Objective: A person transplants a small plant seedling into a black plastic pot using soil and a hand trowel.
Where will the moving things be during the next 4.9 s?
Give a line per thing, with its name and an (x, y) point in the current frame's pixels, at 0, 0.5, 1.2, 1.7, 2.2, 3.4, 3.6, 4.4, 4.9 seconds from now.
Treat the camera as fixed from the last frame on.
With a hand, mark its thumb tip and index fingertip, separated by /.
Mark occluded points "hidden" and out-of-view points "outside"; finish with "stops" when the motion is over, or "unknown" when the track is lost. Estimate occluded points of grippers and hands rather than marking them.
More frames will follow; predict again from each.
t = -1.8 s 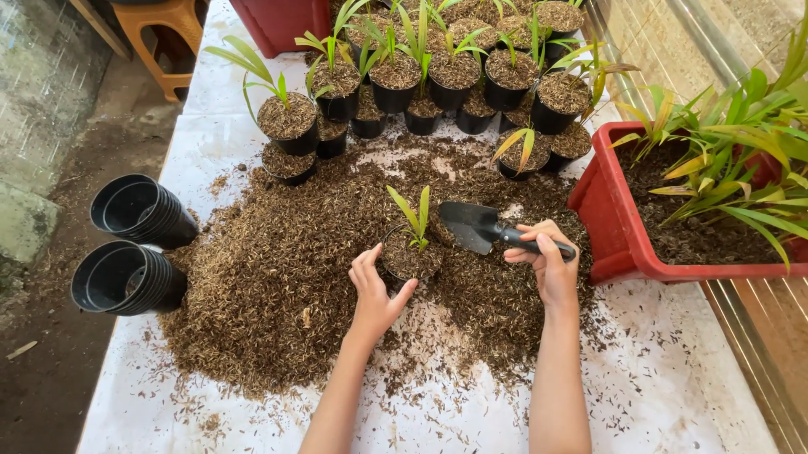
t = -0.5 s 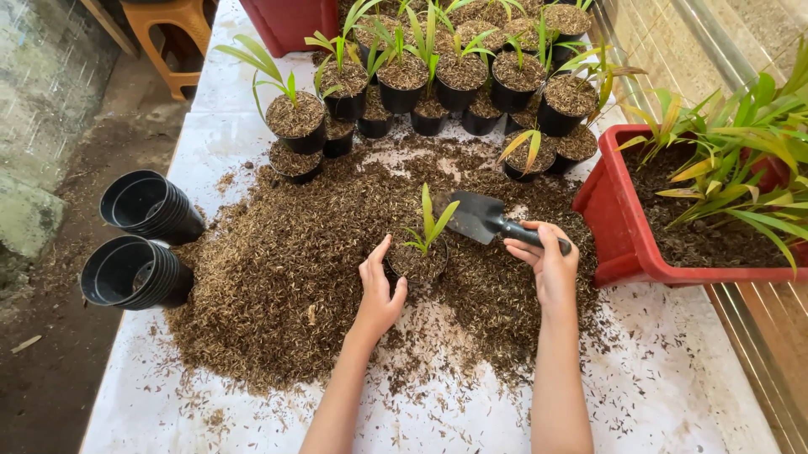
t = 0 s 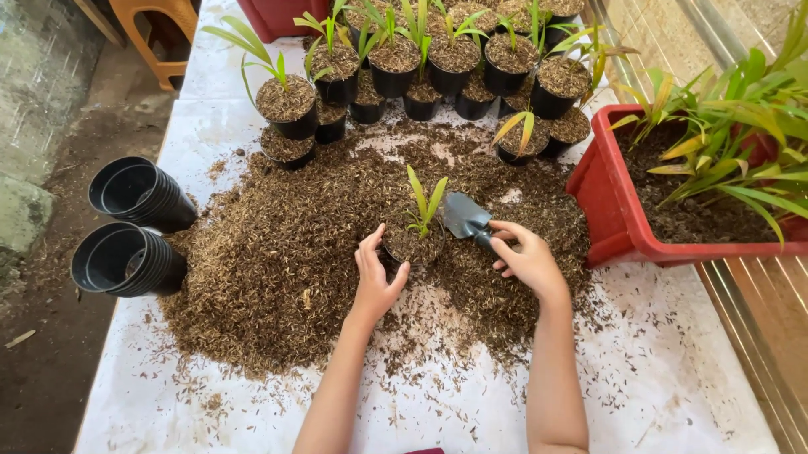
black hand trowel: (477, 228) (475, 219) (447, 237) stops
right hand: (493, 241)/(491, 226) (480, 247)/(468, 218) (453, 267)/(440, 250) (450, 273)/(439, 254) (452, 267)/(442, 248) (452, 276)/(441, 249) (452, 274)/(440, 247) stops

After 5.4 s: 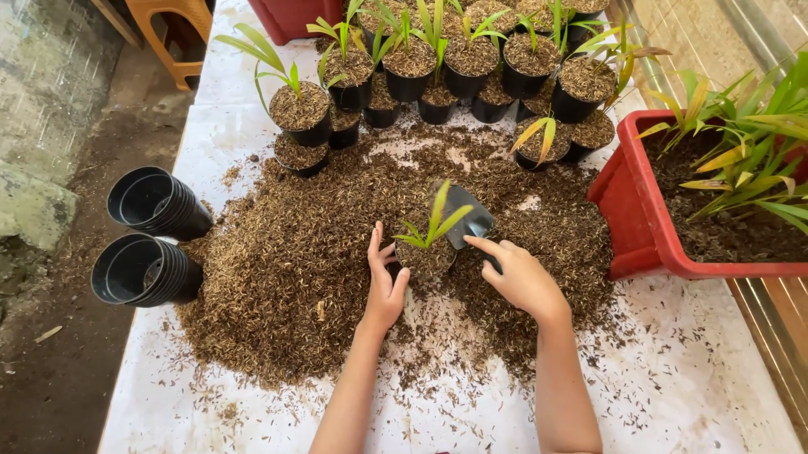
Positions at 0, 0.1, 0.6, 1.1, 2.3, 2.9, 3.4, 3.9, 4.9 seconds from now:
black hand trowel: (475, 233) (467, 231) (469, 250) (481, 240) (575, 223) (563, 226) (538, 227) (552, 246) (556, 233)
left hand: (404, 266)/(375, 229) (398, 264)/(379, 229) (398, 262)/(391, 240) (420, 273)/(394, 238) (413, 272)/(387, 243) stops
right hand: (491, 260)/(472, 240) (481, 261)/(464, 241) (487, 281)/(470, 260) (495, 270)/(478, 252) (584, 255)/(587, 219) (583, 259)/(579, 228) (542, 233)/(545, 218) (567, 256)/(563, 249) (574, 233)/(563, 230)

